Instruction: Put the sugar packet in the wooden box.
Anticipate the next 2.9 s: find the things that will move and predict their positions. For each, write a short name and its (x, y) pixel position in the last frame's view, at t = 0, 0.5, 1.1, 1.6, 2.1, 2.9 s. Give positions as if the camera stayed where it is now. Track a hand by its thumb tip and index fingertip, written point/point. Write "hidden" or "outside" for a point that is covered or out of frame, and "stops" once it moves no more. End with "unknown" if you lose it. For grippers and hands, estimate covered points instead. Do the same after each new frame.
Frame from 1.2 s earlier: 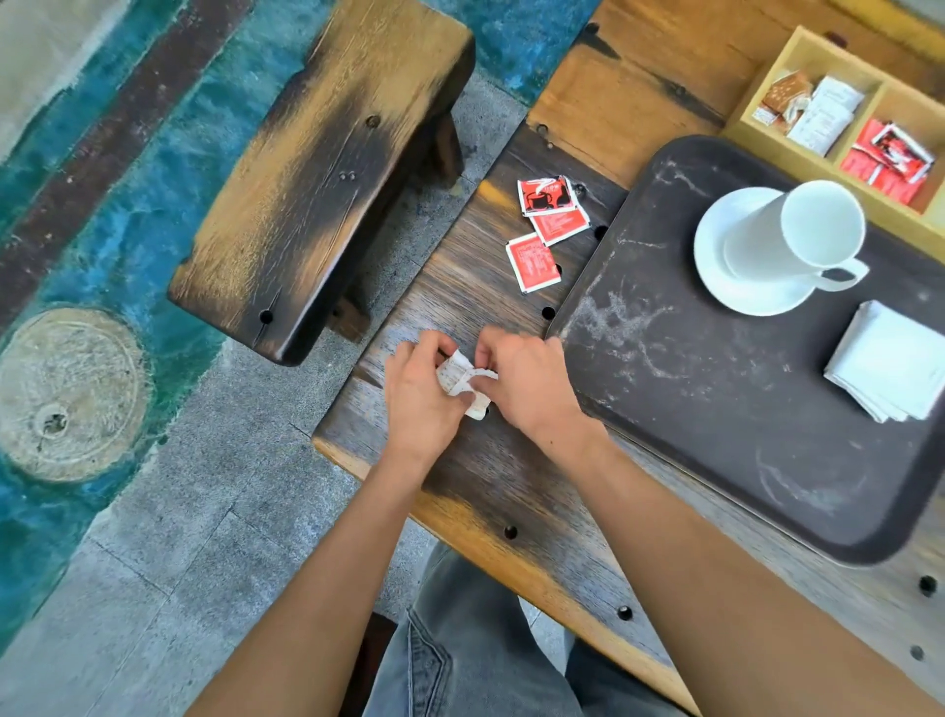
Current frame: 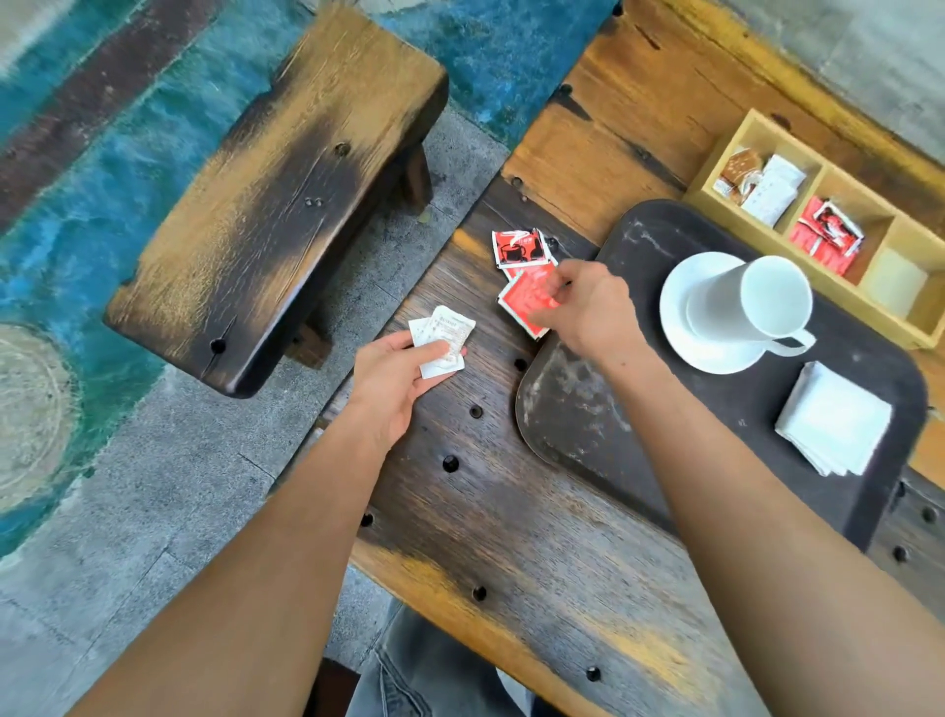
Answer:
white sugar packets: (442, 340) (442, 342) (440, 342) (481, 305) (796, 156) (795, 179)
red sugar packets: (526, 281) (516, 268) (523, 283) (628, 285) (921, 244) (888, 225)
left hand: (447, 354)/(444, 338) (448, 355)/(442, 338) (449, 355)/(440, 338) (489, 324)/(477, 298) (786, 180)/(807, 140) (782, 191)/(782, 141)
right hand: (533, 314)/(546, 301) (535, 260)/(523, 240) (558, 277)/(542, 256) (619, 297)/(637, 276) (940, 250)/(928, 230) (875, 256)/(886, 253)

